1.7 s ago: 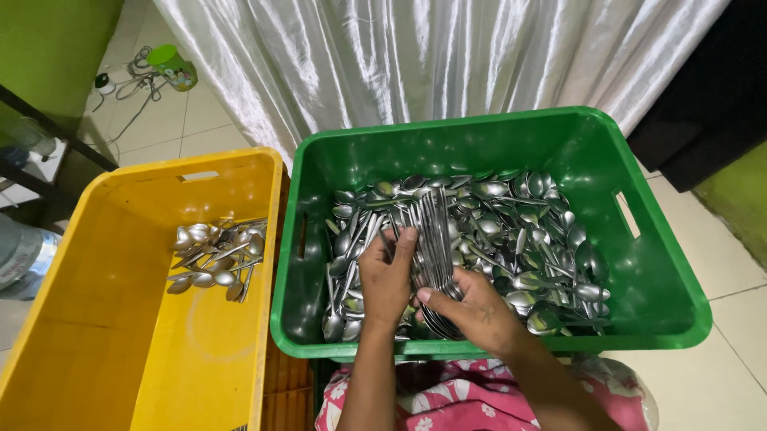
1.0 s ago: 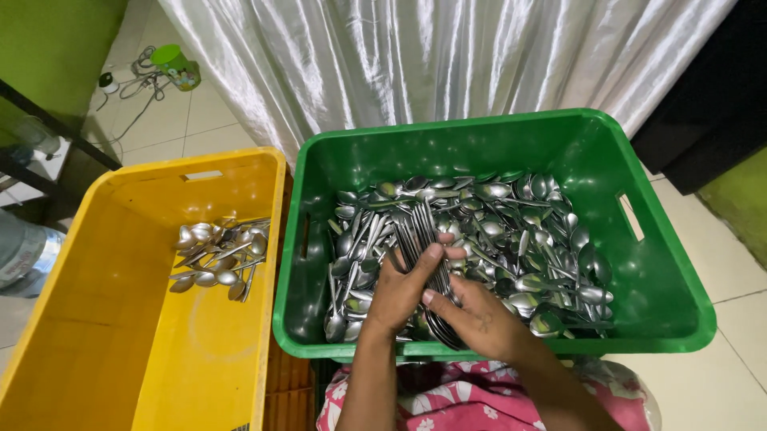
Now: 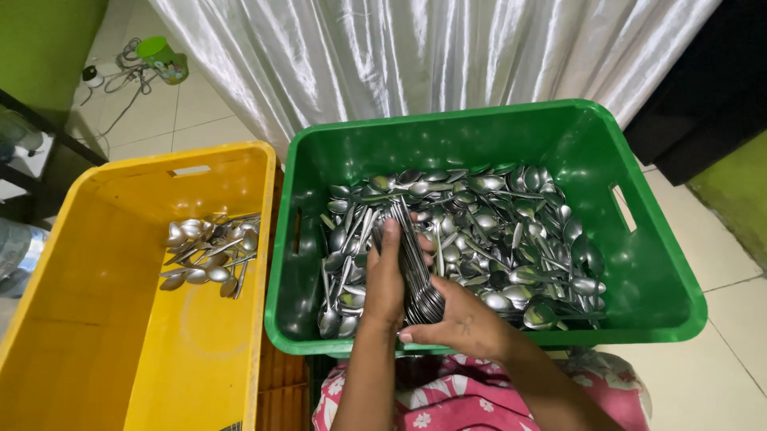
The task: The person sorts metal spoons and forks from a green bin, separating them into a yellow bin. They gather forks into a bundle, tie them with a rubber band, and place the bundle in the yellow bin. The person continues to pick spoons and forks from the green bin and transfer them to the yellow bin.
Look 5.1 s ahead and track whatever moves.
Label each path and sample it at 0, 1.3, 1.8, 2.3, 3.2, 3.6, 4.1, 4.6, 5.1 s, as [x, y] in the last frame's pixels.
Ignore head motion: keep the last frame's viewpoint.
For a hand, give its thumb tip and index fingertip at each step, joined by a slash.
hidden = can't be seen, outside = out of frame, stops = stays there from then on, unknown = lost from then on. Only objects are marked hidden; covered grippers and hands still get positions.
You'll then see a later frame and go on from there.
bundle of metal spoons: [412, 263] [408, 264] [408, 288] [395, 287] [420, 251] [413, 255] [483, 298] [517, 250] [501, 259]
left hand: [389, 223]/[414, 217] [422, 241]/[435, 242] [407, 291]/[434, 253] [392, 242]/[406, 247] [459, 282]/[470, 277] [453, 245]/[457, 278] [496, 302]/[489, 341] [505, 313]/[492, 298] [493, 302]/[486, 268]
right hand: [406, 340]/[401, 298] [413, 335]/[427, 263] [427, 375]/[397, 348] [403, 370]/[406, 351] [428, 326]/[421, 298] [438, 352]/[428, 310] [468, 282]/[438, 273] [538, 213]/[517, 218] [504, 235]/[488, 238]

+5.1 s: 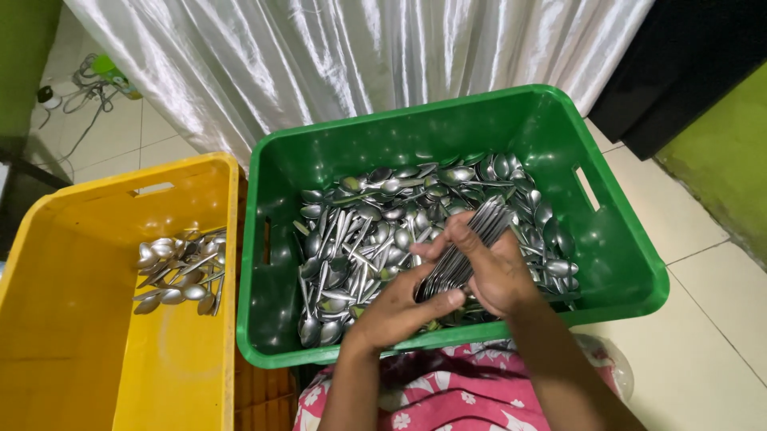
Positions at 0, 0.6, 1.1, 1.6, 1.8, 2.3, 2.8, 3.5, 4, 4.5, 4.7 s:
bundle of metal spoons: [461, 255] [469, 251] [400, 236] [403, 234] [398, 229] [401, 229] [400, 244] [407, 303] [392, 325] [488, 369] [364, 278]
brown rubber band: hidden hidden hidden hidden hidden [657, 347] [614, 274] hidden hidden hidden hidden
left hand: [455, 299]/[451, 265] [466, 299]/[468, 294] [418, 283]/[417, 289] [422, 278]/[425, 279] [419, 270]/[420, 271] [419, 266]/[415, 272] [411, 287]/[404, 282] [405, 357]/[401, 352] [397, 358]/[393, 350] [448, 415]/[440, 396] [378, 332]/[377, 306]
right hand: [460, 232]/[447, 236] [459, 229]/[441, 222] [700, 332]/[676, 327] [601, 366]/[597, 360] [602, 368]/[598, 364] [673, 349]/[671, 340] [640, 290]/[636, 254] [419, 321]/[392, 258] [397, 312]/[363, 302] [438, 273]/[382, 283] [524, 260]/[489, 260]

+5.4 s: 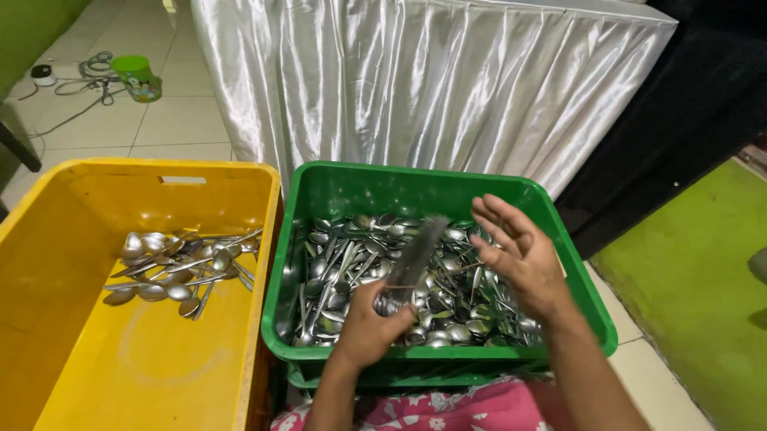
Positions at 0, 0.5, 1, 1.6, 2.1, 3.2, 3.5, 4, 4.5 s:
bundle of metal spoons: [407, 272] [454, 315] [385, 263] [420, 281] [446, 305] [454, 295] [453, 298] [462, 309] [453, 309]
brown rubber band: [413, 285] [455, 297] [388, 264] [420, 286] [442, 315] [449, 302] [451, 305] [459, 306] hidden
left hand: [412, 313]/[414, 296] [441, 357]/[440, 351] [397, 291]/[399, 294] [431, 320]/[427, 317] [441, 348]/[438, 343] [449, 335]/[446, 330] [452, 336]/[445, 332] [457, 315]/[469, 326] [456, 310]/[458, 324]
right hand: [483, 256]/[487, 200] [470, 260]/[463, 263] [581, 347]/[567, 362] [511, 234]/[533, 199] [476, 289]/[466, 234] [474, 281]/[481, 251] [470, 286]/[472, 261] [480, 280]/[478, 262] [476, 294]/[482, 245]

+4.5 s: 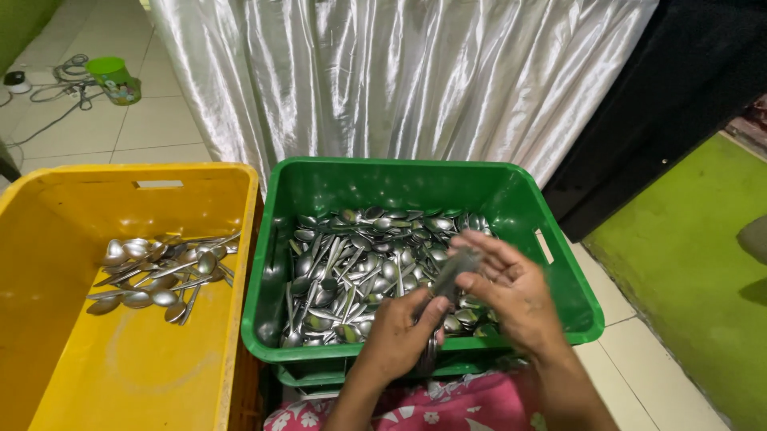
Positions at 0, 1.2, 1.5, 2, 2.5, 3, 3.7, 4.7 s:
bundle of metal spoons: [439, 302] [400, 285] [403, 290] [428, 285] [451, 323] [436, 309] [433, 293] [443, 321]
brown rubber band: hidden [414, 312] [410, 342] [423, 336] [438, 330] [454, 323] [431, 282] hidden
left hand: [442, 303]/[445, 316] [380, 265]/[410, 271] [397, 274]/[410, 288] [430, 284]/[430, 287] [460, 336]/[447, 334] [433, 303]/[437, 309] [440, 299]/[435, 291] [452, 313]/[457, 325]
right hand: [461, 285]/[466, 234] [461, 413]/[470, 424] [444, 427]/[442, 430] [544, 290]/[518, 260] [478, 263]/[459, 267] [506, 355]/[507, 376] [484, 255]/[472, 234] [455, 288]/[442, 271]

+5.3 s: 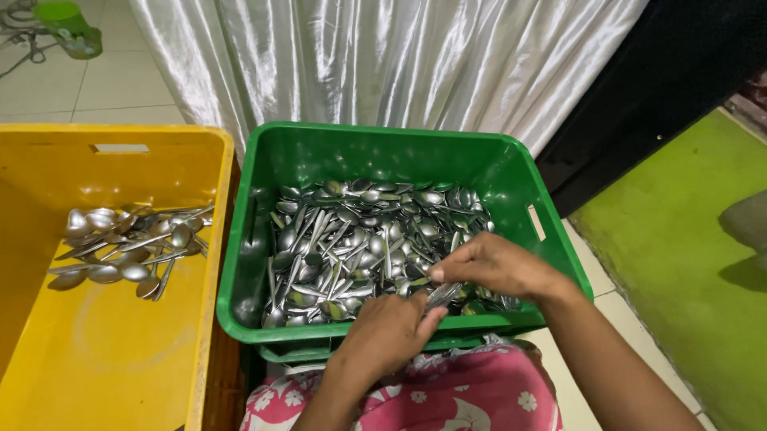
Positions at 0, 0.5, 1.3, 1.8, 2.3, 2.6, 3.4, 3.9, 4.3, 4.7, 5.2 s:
bundle of metal spoons: [429, 305] [437, 319] [430, 319] [345, 286] [341, 285] [350, 265] [424, 244] [422, 255] [425, 274] [431, 288] [468, 308]
yellow rubber band: hidden hidden hidden hidden hidden hidden hidden [614, 329] [571, 277] [528, 253] [458, 309]
left hand: [441, 309]/[418, 317] [447, 328]/[430, 342] [426, 289]/[441, 320] [315, 249]/[350, 278] [323, 253]/[342, 277] [331, 236]/[346, 251] [416, 216]/[420, 245] [420, 232]/[430, 254] [434, 254]/[435, 276] [449, 268]/[442, 296] [471, 324]/[472, 299]
right hand: [440, 276]/[435, 282] [475, 323]/[473, 333] [475, 321]/[484, 317] [613, 288]/[625, 341] [648, 294]/[634, 285] [568, 370]/[567, 361] [532, 372]/[529, 374] [628, 337]/[627, 342] [586, 284]/[580, 269] [523, 267]/[556, 254] [474, 337]/[447, 294]

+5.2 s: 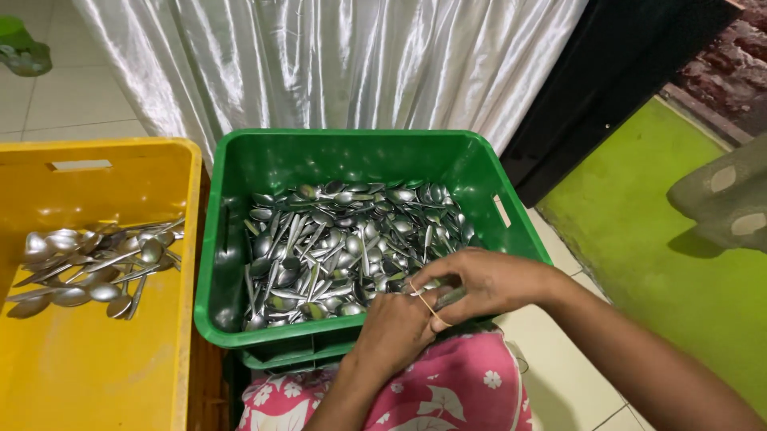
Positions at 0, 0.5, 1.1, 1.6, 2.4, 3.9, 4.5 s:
bundle of metal spoons: [439, 303] [443, 297] [397, 293] [412, 295] [441, 302] [433, 293] [433, 301]
yellow rubber band: [427, 304] [431, 294] [419, 344] [476, 300] [433, 285] [433, 276] [448, 329]
left hand: [443, 318]/[442, 294] [451, 308]/[432, 317] [381, 254]/[406, 274] [394, 261]/[414, 273] [422, 309]/[426, 303] [428, 298]/[432, 303] [422, 299]/[426, 310]
right hand: [442, 328]/[417, 291] [450, 260]/[424, 285] [448, 422]/[450, 423] [569, 309]/[553, 271] [444, 249]/[458, 269] [460, 266]/[455, 283] [501, 362]/[491, 372]

